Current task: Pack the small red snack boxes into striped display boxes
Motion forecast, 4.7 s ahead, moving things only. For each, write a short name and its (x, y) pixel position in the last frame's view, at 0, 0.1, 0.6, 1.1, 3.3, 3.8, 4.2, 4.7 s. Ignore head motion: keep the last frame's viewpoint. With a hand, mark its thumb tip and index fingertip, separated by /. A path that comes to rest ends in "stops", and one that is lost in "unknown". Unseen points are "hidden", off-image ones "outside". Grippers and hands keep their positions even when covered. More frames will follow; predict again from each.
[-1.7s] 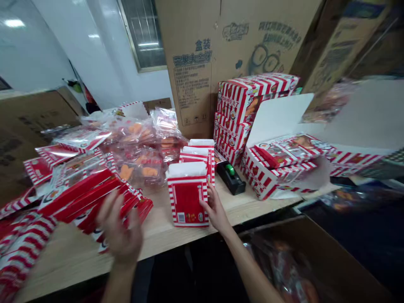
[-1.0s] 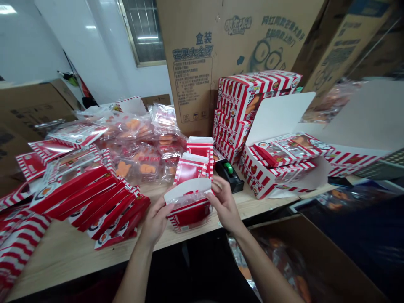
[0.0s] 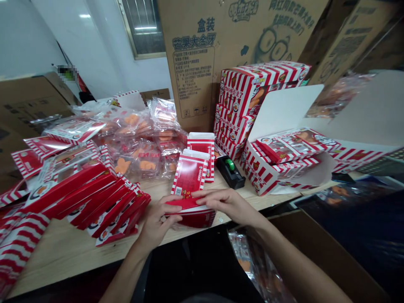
small red snack box: (191, 212) (189, 209) (191, 207) (196, 206) (45, 176) stops
small red snack box: (189, 174) (189, 174) (189, 174) (189, 174) (189, 183) (199, 180) (200, 191) (198, 192)
left hand: (177, 215)/(179, 211) (178, 214)/(179, 211) (178, 209)/(178, 208) (177, 207)/(178, 205) (147, 192)/(121, 174) (190, 181)/(179, 167) (181, 184)/(183, 184) (183, 189)/(188, 179)
right hand: (203, 204)/(195, 203) (202, 206)/(194, 205) (204, 211)/(204, 208) (240, 172)/(237, 172) (207, 200)/(202, 187) (207, 195)/(205, 184) (215, 195)/(222, 177) (216, 187)/(216, 171)

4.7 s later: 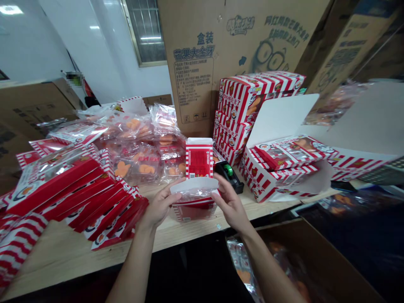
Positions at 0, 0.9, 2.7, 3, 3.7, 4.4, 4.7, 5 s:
small red snack box: (194, 198) (191, 204) (121, 160) (35, 167) (39, 175) stops
small red snack box: (199, 158) (199, 158) (199, 158) (198, 164) (190, 199) (192, 218) stops
left hand: (179, 194)/(184, 185) (177, 207)/(183, 202) (131, 193)/(127, 172) (27, 187)/(19, 160) (170, 197)/(173, 197) (178, 205)/(184, 208) (177, 205)/(184, 201) (178, 222)/(185, 215)
right hand: (212, 193)/(212, 177) (205, 208)/(199, 203) (210, 181)/(214, 175) unknown

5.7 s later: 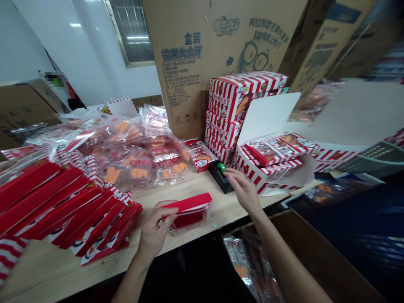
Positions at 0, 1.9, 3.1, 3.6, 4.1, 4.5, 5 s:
small red snack box: (188, 211) outside hidden hidden outside stops
small red snack box: hidden hidden hidden (215, 157) (186, 177) (175, 179) (184, 197)
small red snack box: (199, 154) (199, 154) hidden (206, 156) (192, 170) (177, 186) (177, 186)
black tape dispenser with green roll: (222, 175) (222, 175) (229, 178) (233, 180) (231, 183) stops
left hand: (174, 213)/(178, 211) outside unknown
right hand: (226, 180)/(220, 177) (191, 200)/(190, 197) (232, 186)/(243, 177) (234, 188)/(240, 180) (194, 172)/(193, 168) (190, 182)/(189, 167) (203, 190)/(198, 181)

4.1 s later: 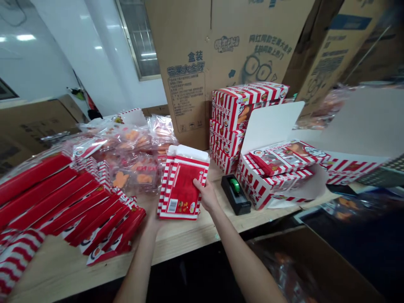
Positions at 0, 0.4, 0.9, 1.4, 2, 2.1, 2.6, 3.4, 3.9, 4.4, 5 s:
small red snack box: (187, 185) (174, 188) (179, 207) (179, 212) (176, 227) (175, 228) (177, 243) (190, 220) (193, 220) (189, 228) (183, 223)
small red snack box: (193, 178) (176, 193) stops
right hand: (195, 181)/(195, 177) (191, 190)/(191, 175) (201, 199)/(197, 190) (192, 202)/(196, 198) (197, 241)/(190, 241) (202, 249)/(193, 249) (225, 270)/(221, 247) (243, 199)/(241, 196) (245, 206)/(242, 210) (227, 220)/(227, 206) (198, 220)/(203, 207)

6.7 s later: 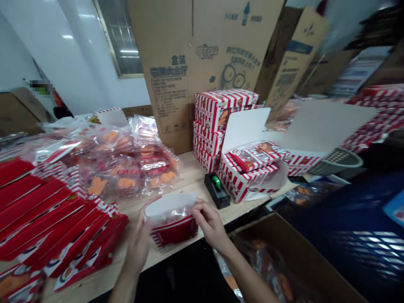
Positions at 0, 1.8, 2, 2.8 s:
right hand: (196, 212)/(190, 210) (227, 192)/(222, 197) (226, 198)/(223, 203) (178, 211)/(202, 191)

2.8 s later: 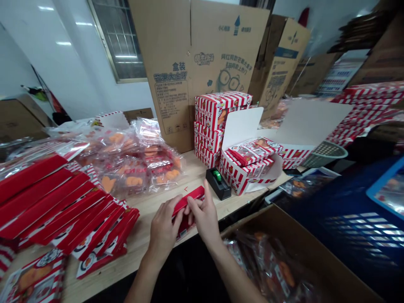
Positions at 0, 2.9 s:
left hand: (181, 210)/(183, 197) (236, 145)/(233, 148)

